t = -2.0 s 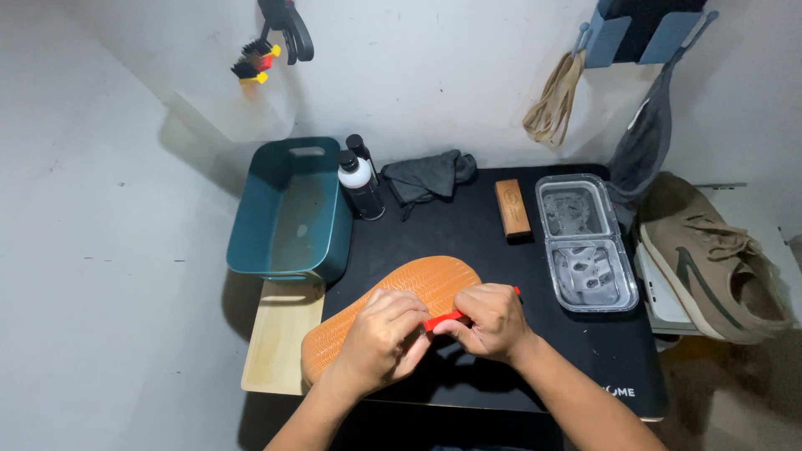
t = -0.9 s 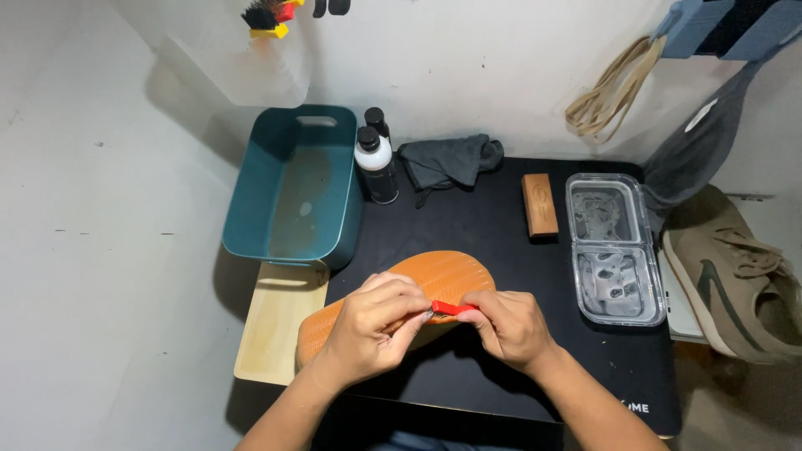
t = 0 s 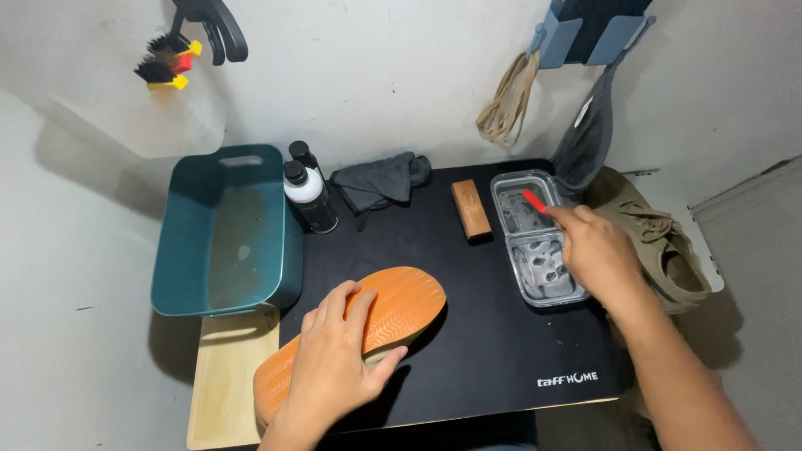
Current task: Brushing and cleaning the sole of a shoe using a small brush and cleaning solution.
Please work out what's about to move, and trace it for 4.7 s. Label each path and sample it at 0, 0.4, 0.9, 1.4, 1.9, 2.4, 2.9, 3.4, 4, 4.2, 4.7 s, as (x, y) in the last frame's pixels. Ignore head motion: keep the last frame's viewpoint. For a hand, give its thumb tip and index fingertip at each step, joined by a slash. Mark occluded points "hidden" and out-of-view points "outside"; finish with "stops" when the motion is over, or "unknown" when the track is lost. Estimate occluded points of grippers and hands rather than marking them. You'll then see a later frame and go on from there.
sneaker with orange sole: (351, 333) (350, 329) (354, 331) (356, 333) (354, 335) (358, 337) (362, 344) (335, 369) (325, 367) stops
small red brush: (551, 215) (555, 218) (562, 277) (582, 273) (576, 282) (538, 290) (476, 292) (430, 345) (445, 334) (427, 360) (392, 377)
left hand: (403, 349)/(373, 295) (399, 346)/(372, 295) (400, 343)/(373, 294) (389, 354)/(356, 287) (382, 359)/(342, 291) (389, 367)/(341, 300) (379, 379)/(343, 324) (344, 403)/(319, 339) (337, 400)/(313, 336) (339, 399)/(313, 335) (345, 394)/(315, 341)
right hand: (571, 230)/(550, 205) (569, 231)/(551, 216) (576, 285)/(563, 276) (594, 282)/(578, 269) (589, 293)/(577, 285) (544, 290)/(542, 289) (457, 284)/(472, 312) (415, 321)/(435, 348) (418, 322)/(437, 351) (425, 349)/(443, 354) (418, 405)/(376, 359)

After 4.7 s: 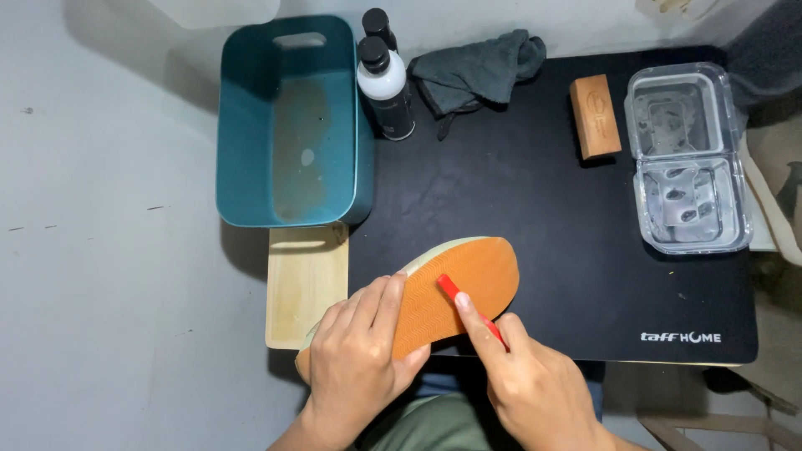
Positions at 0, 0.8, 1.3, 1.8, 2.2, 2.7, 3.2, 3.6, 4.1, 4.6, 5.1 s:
small red brush: (484, 322) (504, 340) (495, 328) (510, 337) (510, 327) (486, 327) (542, 301) (525, 321) (533, 318) (566, 289) (601, 270)
right hand: (510, 354)/(467, 302) (531, 380)/(477, 312) (520, 361)/(473, 302) (529, 376)/(475, 307) (535, 367)/(473, 306) (517, 347)/(469, 299) (548, 306)/(510, 292) (542, 322)/(504, 311) (551, 318)/(508, 309) (560, 294)/(524, 285) (593, 276)/(549, 261)

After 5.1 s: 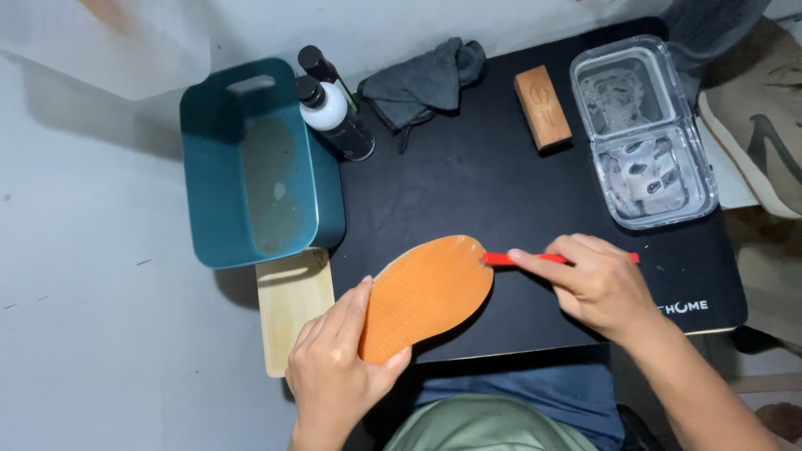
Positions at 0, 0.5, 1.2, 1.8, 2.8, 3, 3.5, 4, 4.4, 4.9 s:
sneaker with orange sole: (390, 312) (389, 312) (386, 312) (383, 314) (386, 317) (386, 320) (397, 342) (457, 429) outside outside
small red brush: (556, 258) (562, 261) (464, 261) (493, 235) (540, 238) (483, 242) (577, 269) (597, 446) (637, 441) outside
left hand: (398, 342)/(364, 284) (398, 343)/(365, 283) (401, 341)/(366, 284) (397, 339)/(359, 281) (397, 346)/(361, 287) (401, 348)/(365, 289) (395, 367)/(363, 323) outside/(388, 431) outside outside
right hand: (552, 264)/(505, 257) (555, 263)/(506, 252) (453, 275)/(431, 256) (464, 245)/(444, 239) (507, 236)/(481, 233) (474, 242)/(451, 237) (553, 279)/(543, 258) outside/(512, 368) outside/(591, 364) outside

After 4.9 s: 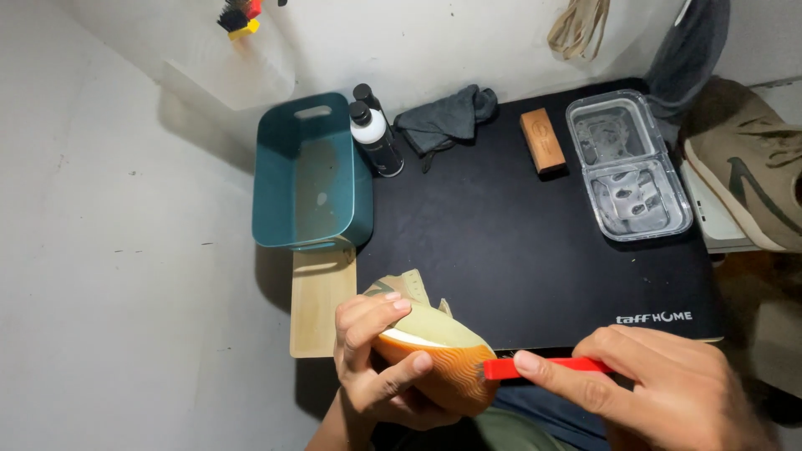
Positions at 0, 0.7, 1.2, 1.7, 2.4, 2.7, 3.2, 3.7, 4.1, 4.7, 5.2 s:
sneaker with orange sole: (429, 351) (401, 335) (383, 328) (413, 327) (389, 319) (396, 320) (389, 332) (372, 336) (387, 324) (407, 306) (395, 289)
small red brush: (578, 366) (533, 339) (547, 325) (568, 347) (572, 337) (534, 328) (562, 341) (520, 333) (525, 340) (549, 336) (561, 317)
left hand: (443, 393)/(419, 353) (423, 365)/(380, 330) (407, 364)/(355, 317) (436, 362)/(401, 321) (417, 341)/(365, 297) (432, 357)/(377, 309) (412, 362)/(368, 322) (394, 375)/(337, 335) (421, 357)/(363, 312) (441, 333)/(390, 289) (418, 323)/(358, 269)
right hand: (594, 369)/(515, 354) (560, 346)/(494, 325) (564, 337)/(488, 320) (573, 347)/(502, 314) (621, 344)/(507, 301) (583, 340)/(492, 300) (595, 346)/(490, 310) (543, 331)/(466, 303) (531, 379)/(473, 314) (558, 345)/(504, 294) (595, 333)/(516, 278)

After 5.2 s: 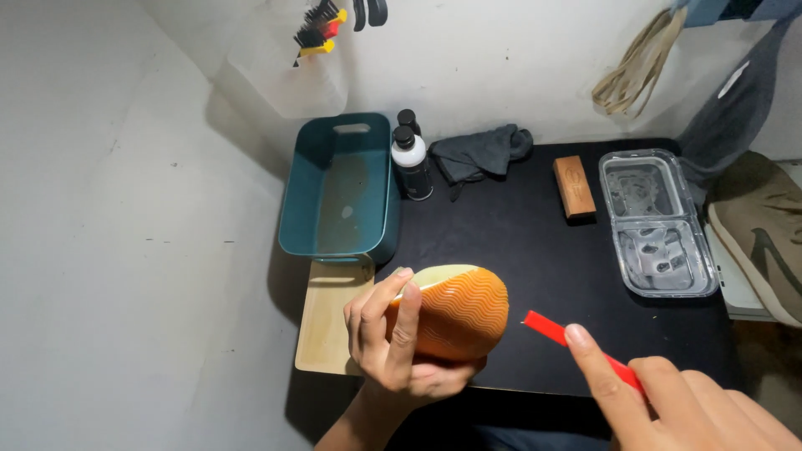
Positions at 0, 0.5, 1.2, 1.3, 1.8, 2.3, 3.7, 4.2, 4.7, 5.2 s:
sneaker with orange sole: (444, 316) (438, 321) (424, 318) (436, 320) (441, 314) (423, 313) (421, 312) (413, 313) (422, 314) (479, 235)
small red brush: (612, 365) (545, 353) (592, 355) (560, 353) (537, 352) (541, 333) (580, 319) (584, 342) (588, 328) (620, 267)
left hand: (462, 353)/(411, 292) (481, 359)/(397, 293) (450, 343)/(388, 283) (449, 348)/(394, 285) (470, 339)/(404, 274) (455, 339)/(387, 276) (458, 330)/(382, 272) (454, 328)/(380, 272) (457, 333)/(384, 275) (515, 259)/(441, 195)
right hand: (644, 385)/(567, 319) (615, 358)/(516, 316) (642, 401)/(548, 305) (630, 382)/(528, 302) (587, 362)/(507, 306) (613, 373)/(506, 285) (623, 337)/(522, 279) (634, 368)/(537, 290) (645, 342)/(545, 280) (679, 289)/(607, 238)

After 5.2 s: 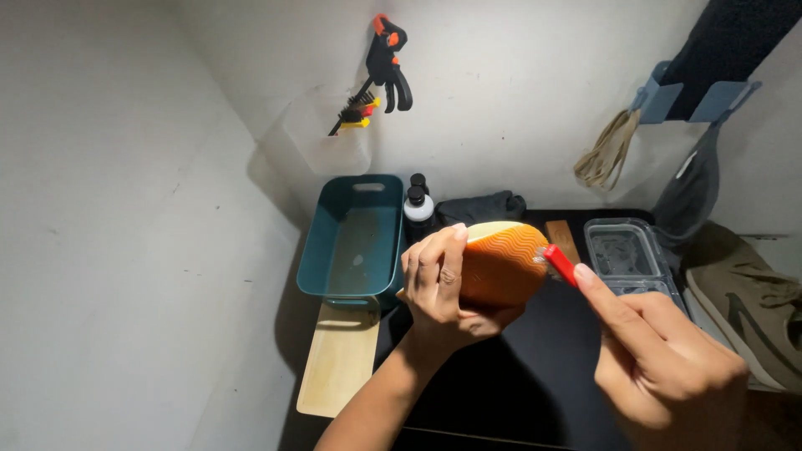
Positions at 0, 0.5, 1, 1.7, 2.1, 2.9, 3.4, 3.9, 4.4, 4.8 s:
sneaker with orange sole: (486, 267) (487, 258) (499, 265) (500, 259) (475, 276) (473, 251) (485, 225) (492, 238) (499, 243) (515, 235)
small red brush: (597, 297) (633, 284) (620, 280) (594, 296) (597, 327) (572, 321) (574, 319) (558, 279) (592, 265) (602, 259)
left hand: (515, 290)/(458, 233) (512, 280)/(472, 224) (525, 290)/(491, 233) (530, 287)/(491, 224) (501, 312)/(450, 228) (507, 282)/(452, 202) (532, 261)/(455, 191) (538, 271)/(463, 207) (512, 257)/(475, 214) (554, 262)/(488, 206)
right hand: (644, 318)/(584, 272) (650, 327)/(606, 254) (649, 319)/(593, 248) (617, 331)/(569, 272) (629, 334)/(592, 308) (576, 327)/(558, 299) (575, 322)/(567, 299) (582, 315)/(543, 257) (623, 326)/(572, 231) (633, 305)/(589, 227)

